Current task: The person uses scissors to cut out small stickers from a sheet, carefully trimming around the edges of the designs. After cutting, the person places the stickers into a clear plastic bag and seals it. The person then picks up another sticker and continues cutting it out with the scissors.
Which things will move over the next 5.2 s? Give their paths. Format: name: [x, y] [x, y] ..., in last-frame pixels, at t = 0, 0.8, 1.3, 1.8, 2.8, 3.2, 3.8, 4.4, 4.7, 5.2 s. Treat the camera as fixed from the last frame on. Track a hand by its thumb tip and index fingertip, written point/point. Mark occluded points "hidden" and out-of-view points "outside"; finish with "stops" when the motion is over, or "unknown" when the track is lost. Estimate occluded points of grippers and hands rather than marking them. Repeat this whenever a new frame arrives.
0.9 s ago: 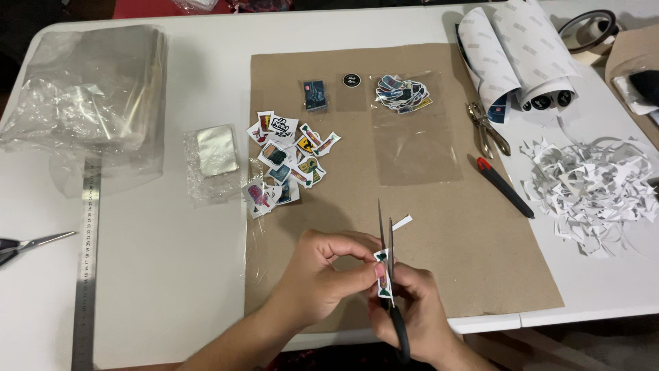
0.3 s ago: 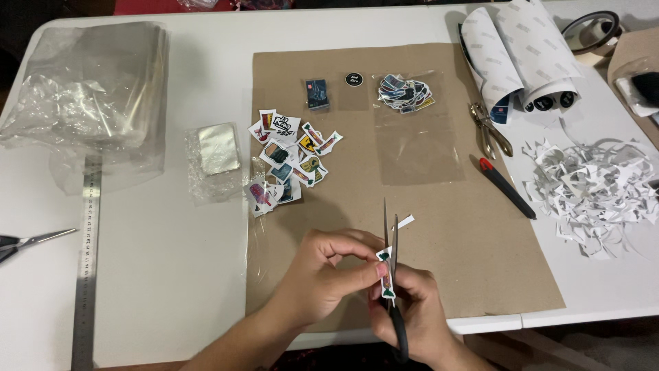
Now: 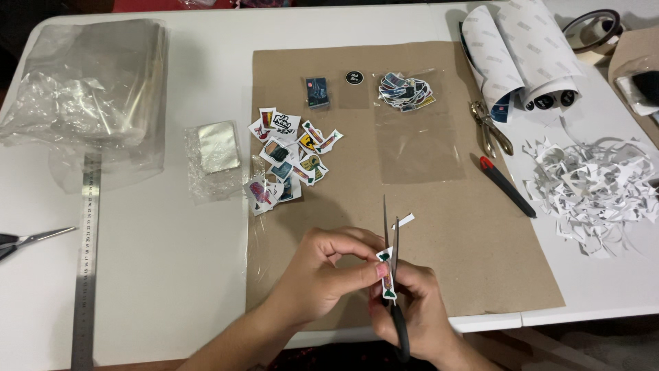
black-handled scissors: [393, 296] [394, 288] [397, 288] [399, 288] [398, 284] [402, 287] [403, 288] [405, 288] [406, 289] [410, 292]
narrow pink and green sticker: [387, 274] [391, 271] [391, 270] [385, 265] [379, 248] [383, 256] [378, 252] [379, 248] [381, 249] [386, 256]
left hand: [388, 270]/[385, 268] [390, 267]/[393, 265] [392, 265]/[393, 264] [391, 261]/[387, 258] [386, 252]/[389, 244] [389, 257]/[393, 257] [387, 255]/[389, 252] [388, 256]/[384, 252] [389, 254]/[388, 253] [389, 260]/[390, 259]
right hand: [374, 302]/[380, 301] [374, 293]/[394, 258] [381, 296]/[401, 262] [383, 297]/[404, 262] [375, 292]/[394, 272] [379, 293]/[390, 285] [380, 298]/[395, 295] [382, 299]/[393, 296] [382, 297]/[396, 296] [388, 302]/[401, 299]

